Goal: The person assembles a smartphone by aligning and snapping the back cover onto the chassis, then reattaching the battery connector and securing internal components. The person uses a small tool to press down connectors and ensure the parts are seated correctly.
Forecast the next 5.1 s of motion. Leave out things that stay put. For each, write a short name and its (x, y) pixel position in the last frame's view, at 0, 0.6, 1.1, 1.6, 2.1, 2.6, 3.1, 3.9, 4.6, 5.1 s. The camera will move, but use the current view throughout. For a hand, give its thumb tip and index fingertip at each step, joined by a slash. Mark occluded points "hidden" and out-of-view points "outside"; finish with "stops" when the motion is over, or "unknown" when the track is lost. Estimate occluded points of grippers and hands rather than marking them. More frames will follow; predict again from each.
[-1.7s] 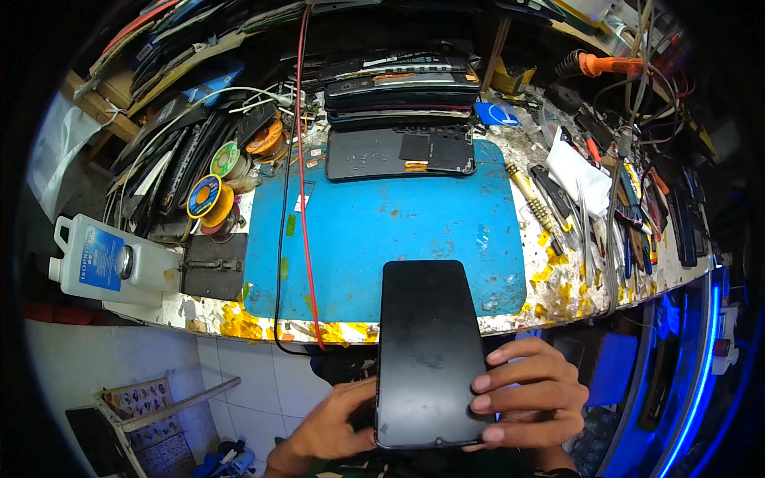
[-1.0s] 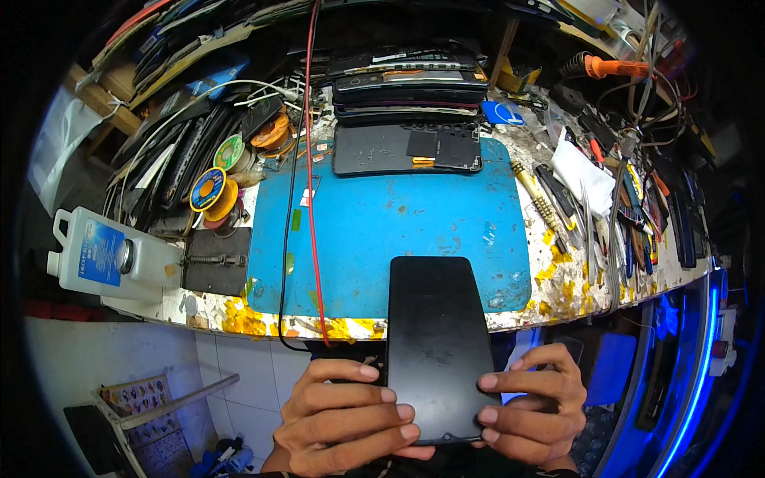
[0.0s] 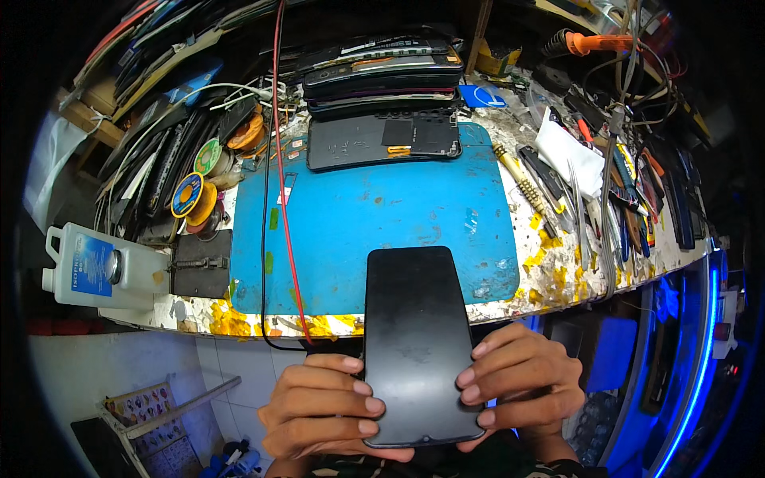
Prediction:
black smartphone with exposed back: (420, 347) (420, 345) (422, 342) (422, 344) (424, 344) (425, 343) (421, 342) (443, 269) (444, 269) (428, 342)
left hand: (414, 453)/(366, 428) (419, 442)/(377, 424) (411, 449)/(390, 430) (413, 446)/(398, 436) (420, 454)/(411, 442) (421, 454)/(416, 449) (428, 442)/(418, 429) (400, 286)/(395, 250) (393, 273)/(394, 246) (431, 446)/(426, 424)
right hand: (459, 433)/(478, 419) (457, 434)/(477, 423) (471, 430)/(475, 428) (464, 434)/(472, 431) (451, 429)/(448, 437) (452, 432)/(442, 440) (460, 439)/(461, 426) (487, 279)/(503, 235) (486, 286)/(502, 239) (462, 419)/(456, 419)

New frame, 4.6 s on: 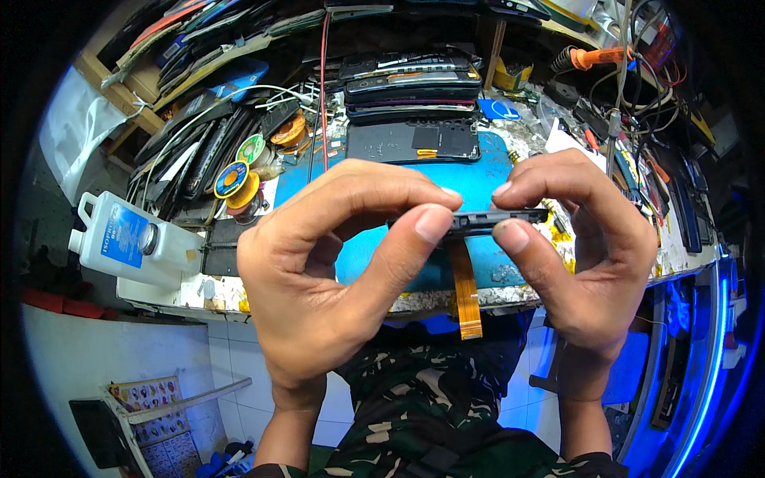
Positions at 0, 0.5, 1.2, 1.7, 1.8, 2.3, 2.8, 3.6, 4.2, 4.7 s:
black smartphone with exposed back: (469, 220) (452, 308) (449, 316) (431, 313) (437, 322) (420, 318) (417, 322) (413, 321) (412, 318) (404, 314)
left hand: (433, 211)/(430, 203) (450, 413)/(450, 379) (451, 418)/(444, 402) (392, 393)/(374, 361) (379, 398)/(367, 350) (419, 379)/(413, 362) (414, 380)/(410, 391) (404, 401)/(402, 400) (398, 400)/(391, 399) (397, 391)/(382, 388)
right hand: (501, 238)/(512, 201) (481, 384)/(477, 376) (480, 394)/(468, 399) (461, 314)/(472, 306) (469, 312)/(479, 320) (455, 347)/(448, 336) (453, 364)/(443, 351) (458, 352)/(459, 336) (462, 344)/(461, 322) (455, 337)/(459, 321)

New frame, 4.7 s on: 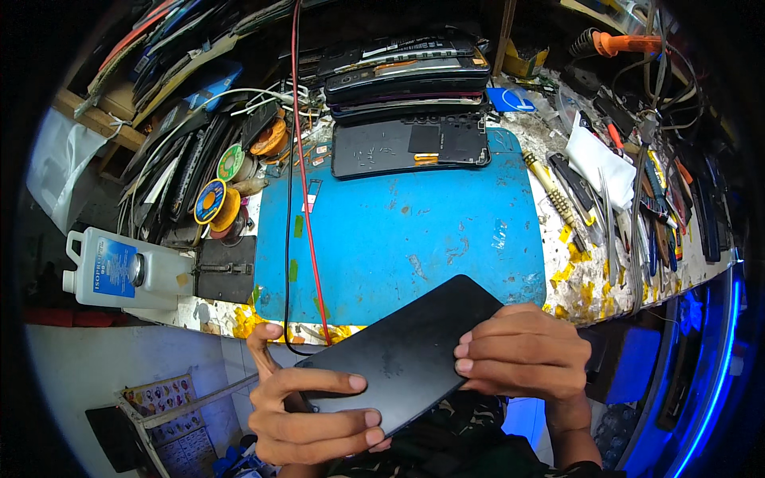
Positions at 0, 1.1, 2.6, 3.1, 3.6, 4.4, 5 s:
black smartphone with exposed back: (398, 356) (388, 343) (391, 354) (420, 305) (470, 270) (451, 335) (451, 334)
left hand: (391, 434)/(374, 435) (344, 417)/(316, 400) (385, 416)/(374, 416) (420, 423)/(260, 194) (397, 314)/(391, 276) (409, 368)/(430, 338) (419, 355)/(416, 339)
right hand: (454, 379)/(458, 367) (477, 347)/(493, 323) (430, 390)/(435, 367) (471, 321)/(476, 294) (480, 327)/(502, 237) (504, 380)/(528, 354) (509, 375)/(530, 360)

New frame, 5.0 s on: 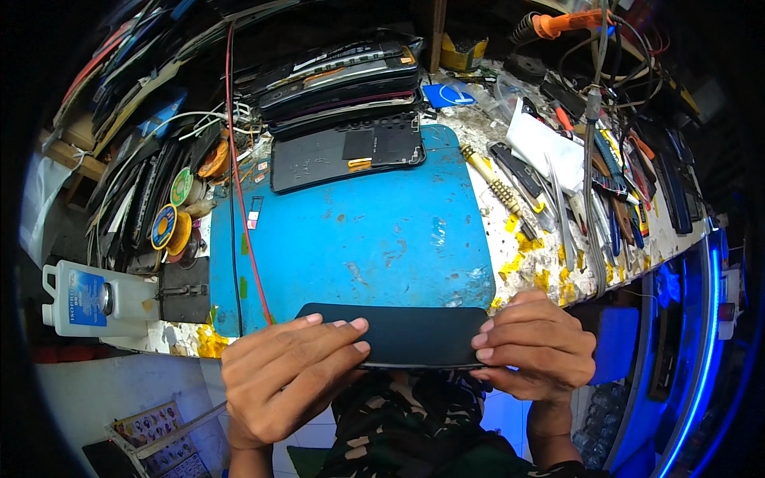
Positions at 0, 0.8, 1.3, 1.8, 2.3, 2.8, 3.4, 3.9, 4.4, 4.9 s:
black smartphone with exposed back: (394, 337) (393, 337) (389, 337) (376, 334) (374, 332) (373, 331) (376, 333) (392, 338) (391, 336) (371, 326)
left hand: (366, 361)/(359, 345) (366, 362)/(360, 352) (364, 362)/(362, 352) (360, 370)/(286, 323) (357, 360)/(320, 337) (329, 358)/(236, 321) (361, 368)/(339, 342) (365, 374)/(351, 366) (364, 369)/(350, 363) (360, 356)/(336, 312)
right hand: (463, 374)/(483, 356) (426, 372)/(446, 357) (415, 367)/(422, 358) (419, 364)/(424, 352) (400, 361)/(398, 349) (398, 360)/(407, 353) (407, 363)/(402, 347) (411, 378)/(395, 372) (417, 369)/(423, 359) (420, 347)/(425, 334)

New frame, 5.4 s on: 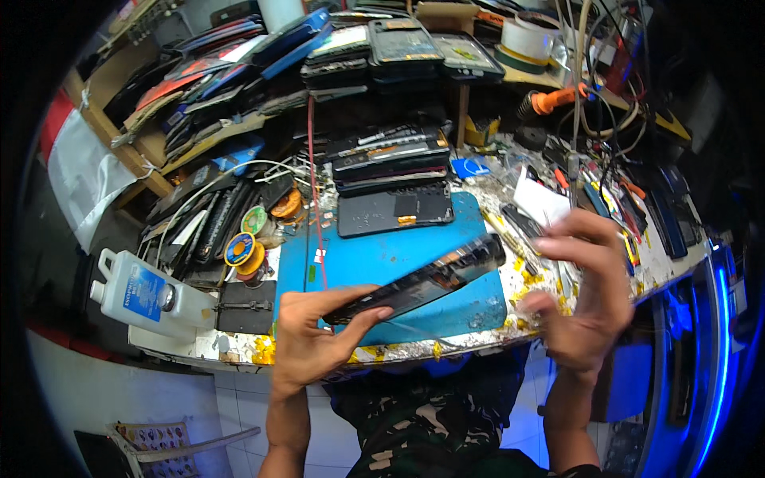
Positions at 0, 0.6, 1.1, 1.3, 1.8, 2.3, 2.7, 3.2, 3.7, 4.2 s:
black smartphone with exposed back: (418, 284) (387, 301) (422, 349) (445, 370) (452, 381) (455, 379) (457, 381) (455, 379) (464, 389) (465, 389)
left hand: (380, 309)/(372, 281) (405, 345)/(361, 281) (413, 355)/(413, 307) (432, 373)/(444, 338) (435, 383)/(453, 349) (437, 372)/(465, 349) (436, 374)/(467, 349) (438, 370)/(466, 351) (443, 381)/(470, 362) (445, 385)/(468, 363)
right hand: (509, 296)/(541, 239) (449, 363)/(464, 293) (444, 417)/(467, 360) (457, 415)/(454, 415) (457, 433)/(457, 437) (459, 421)/(463, 424) (457, 422)/(467, 424) (459, 411)/(470, 424) (471, 415)/(474, 433) (472, 425)/(473, 435)

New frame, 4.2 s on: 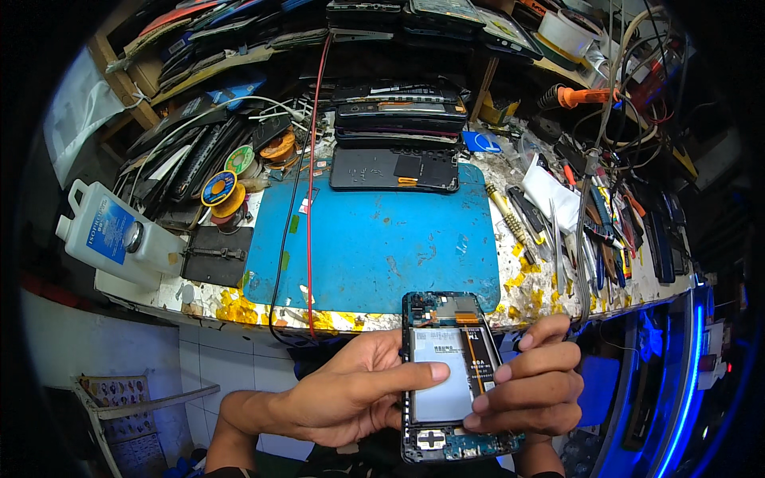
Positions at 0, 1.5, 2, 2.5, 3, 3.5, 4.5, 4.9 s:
black smartphone with exposed back: (455, 375) (454, 365) (372, 271) (390, 327) (425, 351) stops
left hand: (434, 369)/(457, 346) (439, 361)/(457, 335) (395, 307)/(371, 260) (430, 398)/(409, 326) (388, 374)/(382, 360) (385, 407)/(390, 408) (391, 390)/(393, 378) (385, 407)/(377, 406)
right hand: (459, 416)/(462, 429) (456, 416)/(458, 431) (435, 349)/(430, 340) (442, 309)/(435, 286) (447, 319)/(437, 305) (446, 322)/(436, 312) (412, 372)/(404, 352) (409, 365)/(398, 355)

